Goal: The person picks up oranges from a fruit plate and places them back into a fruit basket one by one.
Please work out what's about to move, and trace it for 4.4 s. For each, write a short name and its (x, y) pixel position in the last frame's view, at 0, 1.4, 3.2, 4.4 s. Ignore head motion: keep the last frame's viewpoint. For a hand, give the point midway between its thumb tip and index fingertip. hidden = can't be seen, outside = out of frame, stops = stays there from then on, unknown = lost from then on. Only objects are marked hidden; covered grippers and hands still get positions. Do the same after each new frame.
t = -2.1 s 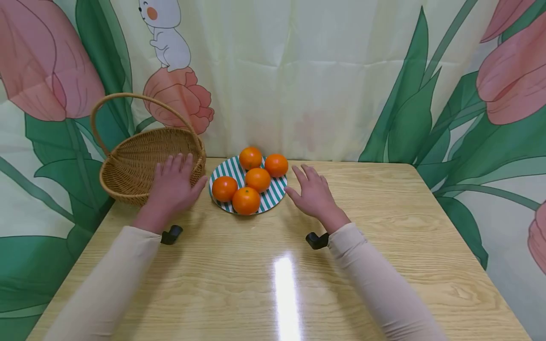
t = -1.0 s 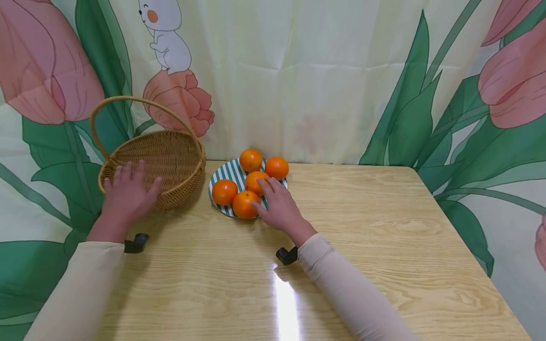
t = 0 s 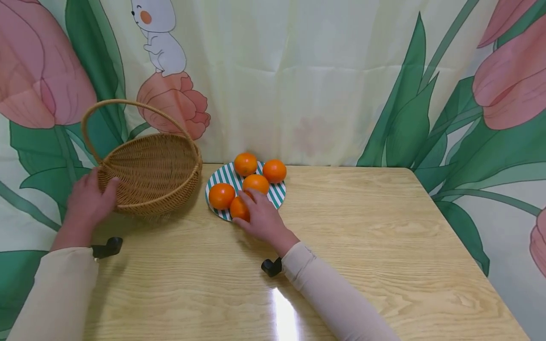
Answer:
orange: (241, 208) (242, 207) (196, 172) (176, 185)
right hand: (238, 206) (238, 207) (190, 173) (170, 186)

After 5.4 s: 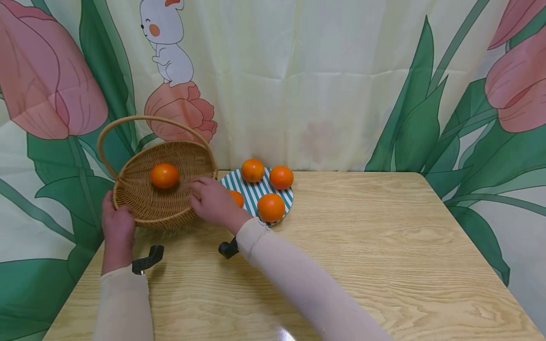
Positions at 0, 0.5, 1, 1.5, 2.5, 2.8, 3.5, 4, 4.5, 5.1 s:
orange: (233, 202) (233, 202) (233, 202) (228, 203) (227, 199) (226, 193) (212, 183) (197, 181) (192, 184) (189, 192)
right hand: (190, 191) (212, 187) (221, 195) (222, 203) (222, 197) (221, 192) (206, 181) (192, 180) (186, 182) (183, 191)

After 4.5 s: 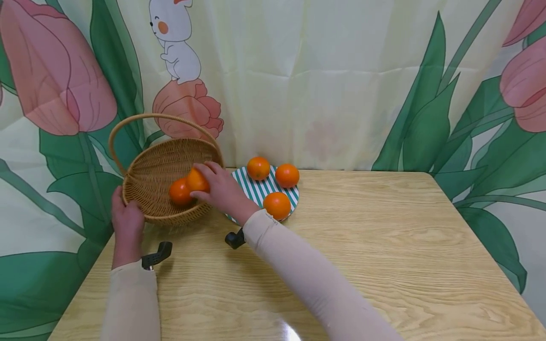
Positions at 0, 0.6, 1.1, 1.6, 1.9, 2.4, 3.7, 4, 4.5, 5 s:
orange: (200, 181) (196, 189) (193, 195) (192, 200) stops
orange: (276, 206) (276, 206) (276, 206) (276, 206) (276, 206) (276, 206) (274, 205) (268, 204) (257, 196) (241, 188)
right hand: (193, 180) (190, 188) (195, 190) (210, 185) (223, 187) (241, 191) (266, 206) (261, 205) (250, 198) (233, 188)

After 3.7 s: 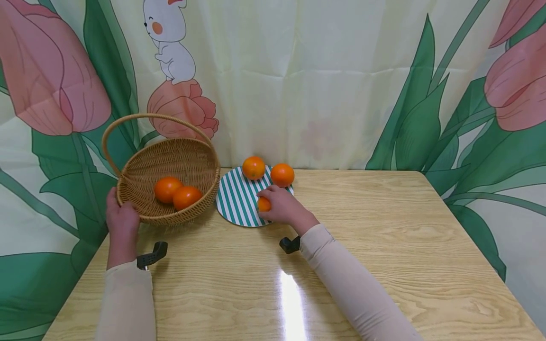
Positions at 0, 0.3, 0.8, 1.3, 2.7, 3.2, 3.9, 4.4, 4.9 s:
orange: (269, 204) (263, 203) (252, 195) (236, 187) (196, 178) (200, 180) (191, 180) stops
right hand: (261, 205) (256, 204) (244, 197) (228, 187) (187, 178) (197, 181) (240, 177) (261, 175) (271, 174)

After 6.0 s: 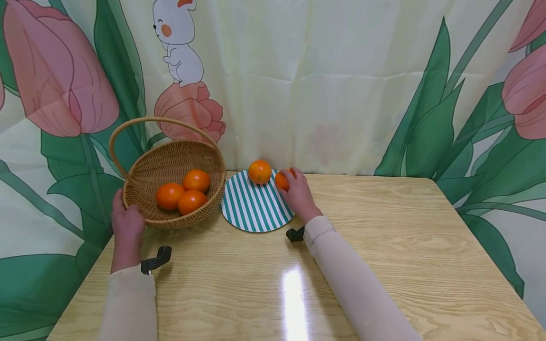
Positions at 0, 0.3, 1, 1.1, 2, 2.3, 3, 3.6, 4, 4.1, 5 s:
orange: (286, 180) (283, 181) (271, 180) (269, 179) (240, 177) (229, 177) (210, 177) (205, 178) (204, 180) stops
right hand: (282, 181) (279, 181) (267, 181) (265, 181) (238, 179) (226, 180) (207, 180) (202, 181) (199, 183) (199, 184) (232, 183)

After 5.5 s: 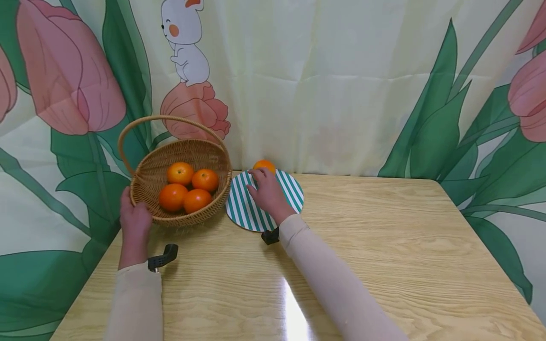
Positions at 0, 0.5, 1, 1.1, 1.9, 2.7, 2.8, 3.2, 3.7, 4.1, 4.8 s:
orange: (264, 170) (263, 170) (263, 170) (262, 169) (263, 174) (258, 179) (257, 179) (251, 179) (241, 178) (231, 178) (214, 177)
right hand: (250, 179) (256, 173) (258, 170) (258, 170) (258, 176) (254, 180) (253, 180) (248, 180) (238, 182) (229, 181) (212, 181)

